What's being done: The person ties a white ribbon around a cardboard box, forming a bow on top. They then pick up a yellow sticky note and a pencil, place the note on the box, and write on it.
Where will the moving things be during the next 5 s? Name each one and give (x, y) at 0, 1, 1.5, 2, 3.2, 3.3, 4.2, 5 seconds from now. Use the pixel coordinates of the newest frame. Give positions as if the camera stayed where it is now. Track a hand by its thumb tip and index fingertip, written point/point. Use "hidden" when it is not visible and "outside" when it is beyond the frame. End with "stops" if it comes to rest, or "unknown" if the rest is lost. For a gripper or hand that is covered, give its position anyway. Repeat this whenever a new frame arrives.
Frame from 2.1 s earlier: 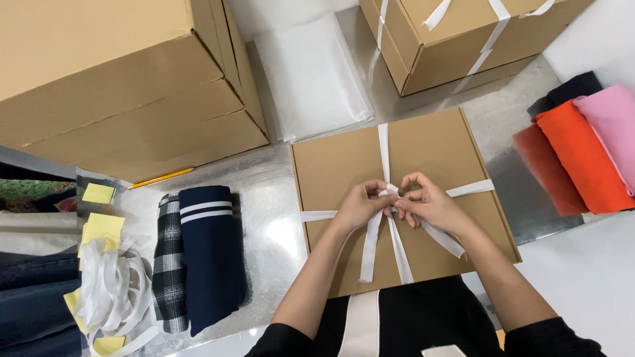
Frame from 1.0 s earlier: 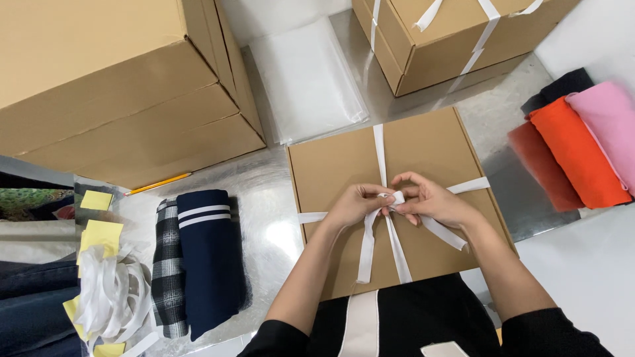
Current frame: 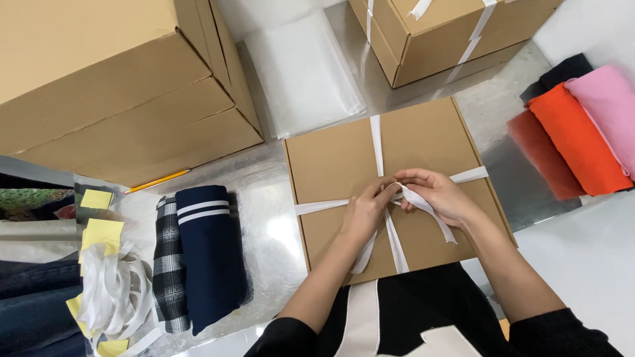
left hand: (390, 196)/(400, 191) (389, 194)/(398, 189) (342, 210)/(343, 205) (423, 226)/(424, 224) (375, 220)/(378, 218) (374, 223)/(375, 219) (358, 175)/(354, 159) (376, 217)/(378, 213)
right hand: (406, 189)/(396, 177) (400, 187)/(396, 181) (437, 186)/(437, 184) (374, 160)/(371, 157) (391, 197)/(384, 191) (389, 200)/(384, 192) (406, 198)/(405, 186) (392, 196)/(389, 192)

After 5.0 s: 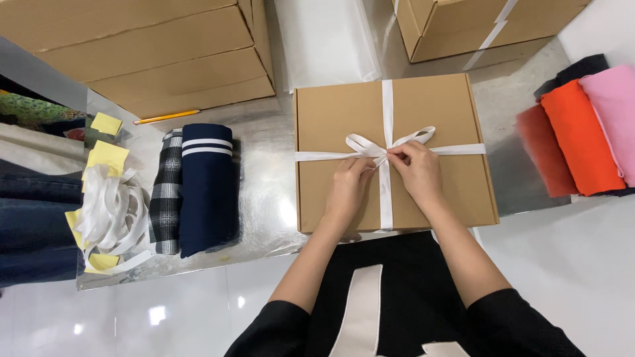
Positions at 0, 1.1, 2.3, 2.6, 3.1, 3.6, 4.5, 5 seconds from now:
white ribbon: (385, 154) (391, 151) (391, 152) (389, 153) (389, 156) (389, 155) (388, 161) (378, 170)
left hand: (371, 173)/(373, 168) (387, 157)/(389, 150) (384, 152)/(384, 147) (370, 147)/(362, 133) (371, 143)/(363, 142) (359, 147)/(357, 151) (341, 156)/(339, 154) (304, 199)/(303, 193)
right hand: (389, 156)/(388, 152) (406, 163)/(409, 157) (419, 176)/(419, 175) (418, 146)/(431, 138) (419, 137)/(419, 140) (433, 144)/(426, 144) (418, 167)/(427, 156) (333, 182)/(330, 179)

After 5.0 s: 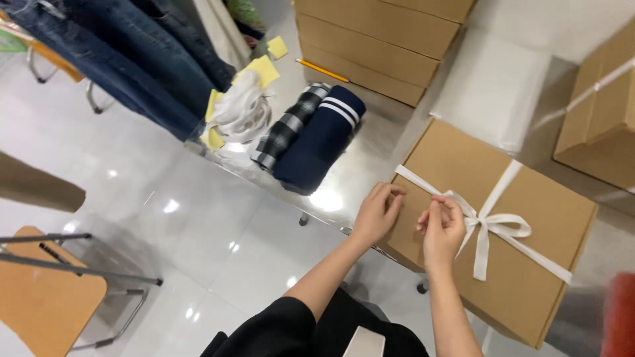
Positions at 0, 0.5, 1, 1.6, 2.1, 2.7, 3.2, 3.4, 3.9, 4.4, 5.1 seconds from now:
yellow sticky note: (262, 70) (262, 70) (262, 70) (269, 76) (293, 14) (469, 156) (498, 191) (495, 202) (537, 209) (542, 207) (531, 201)
yellow pencil: (322, 70) (322, 70) (322, 70) (317, 82) (356, 77) (477, 182) (474, 218) (519, 223) (577, 196) (632, 207) (598, 205)
left hand: (400, 198)/(403, 194) (284, 141)/(282, 135) (246, 71)/(248, 66) (268, 66)/(267, 60) (291, 7)/outside (472, 123)/(475, 119) (501, 156)/(502, 160) (513, 163)/(502, 175) (515, 200)/(531, 191) (518, 206)/(536, 191) (525, 190)/(530, 166)
right hand: (435, 202)/(433, 199) (357, 150)/(357, 147) (326, 79)/(329, 71) (332, 90)/(333, 84) (337, 67)/(336, 65) (468, 164)/(456, 170) (469, 205)/(458, 203) (498, 212)/(495, 210) (562, 202)/(568, 200) outside/(600, 184) (550, 170)/(552, 177)

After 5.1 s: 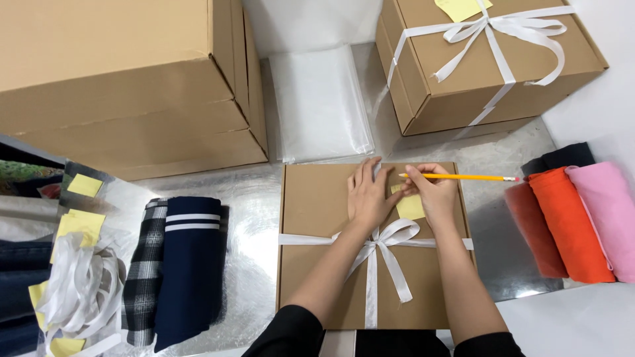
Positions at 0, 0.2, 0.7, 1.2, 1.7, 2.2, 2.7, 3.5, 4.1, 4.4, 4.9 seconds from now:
yellow pencil: (459, 178) (455, 174) (458, 179) (465, 169) (440, 164) (440, 167) (442, 167) (448, 167) (453, 167) (455, 167) (459, 166)
left hand: (402, 194)/(392, 169) (401, 193)/(389, 167) (395, 195)/(389, 185) (399, 193)/(390, 185) (398, 194)/(387, 186) stops
right hand: (407, 166)/(413, 169) (404, 162)/(411, 169) (408, 162)/(415, 170) (417, 151)/(424, 160) (400, 167)/(408, 177) (402, 167)/(408, 178) (406, 167)/(411, 180) (415, 169)/(417, 179) (412, 167)/(417, 180) (413, 166)/(419, 179) (421, 167)/(423, 178)

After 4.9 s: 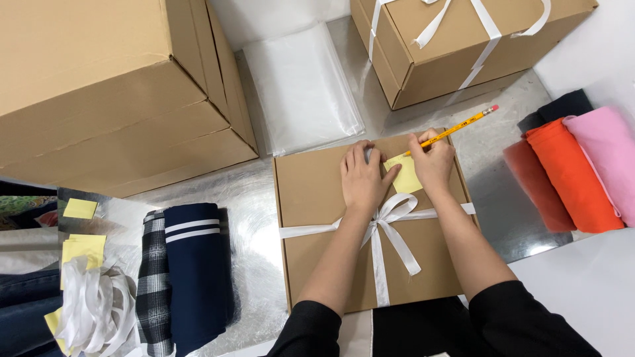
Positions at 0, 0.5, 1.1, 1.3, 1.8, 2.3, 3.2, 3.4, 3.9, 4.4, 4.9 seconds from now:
yellow pencil: (451, 130) (453, 129) (460, 129) (467, 123) (458, 125) (460, 123) (464, 124) (466, 125) (468, 126) (437, 130) (427, 133)
right hand: (413, 136)/(417, 147) (415, 137)/(418, 147) (420, 131)/(422, 143) (427, 130)/(428, 141) (419, 132)/(423, 143) (423, 132)/(426, 143) (429, 129)/(430, 142) (429, 129)/(430, 142) (434, 129)/(434, 143) (402, 142)/(405, 152) (392, 146)/(398, 157)

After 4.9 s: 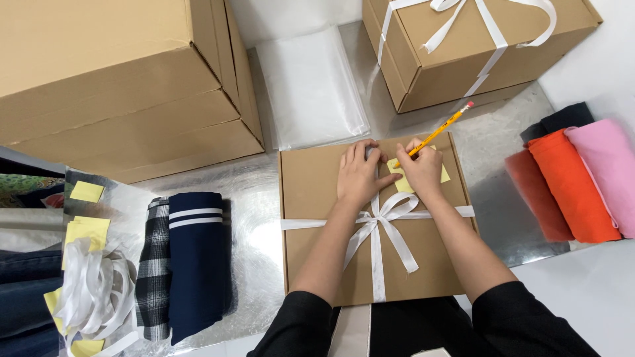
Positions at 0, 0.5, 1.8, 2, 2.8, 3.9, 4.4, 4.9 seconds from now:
yellow sticky note: (417, 172) (417, 172) (417, 172) (417, 172) (418, 169) (418, 168) (400, 177) (406, 178)
yellow pencil: (434, 135) (437, 134) (443, 131) (444, 131) (451, 170) (450, 173) (428, 177) (440, 178)
left hand: (396, 177)/(382, 163) (395, 178)/(381, 164) (398, 177)/(382, 163) (398, 176)/(382, 162) (399, 177)/(383, 162) (362, 166)/(359, 158) (373, 176)/(365, 161) (376, 178)/(367, 163)
right hand: (399, 146)/(404, 157) (400, 147)/(404, 158) (410, 144)/(412, 155) (410, 143)/(412, 154) (437, 148)/(439, 140) (445, 144)/(444, 145) (419, 153)/(423, 154) (429, 154)/(432, 155)

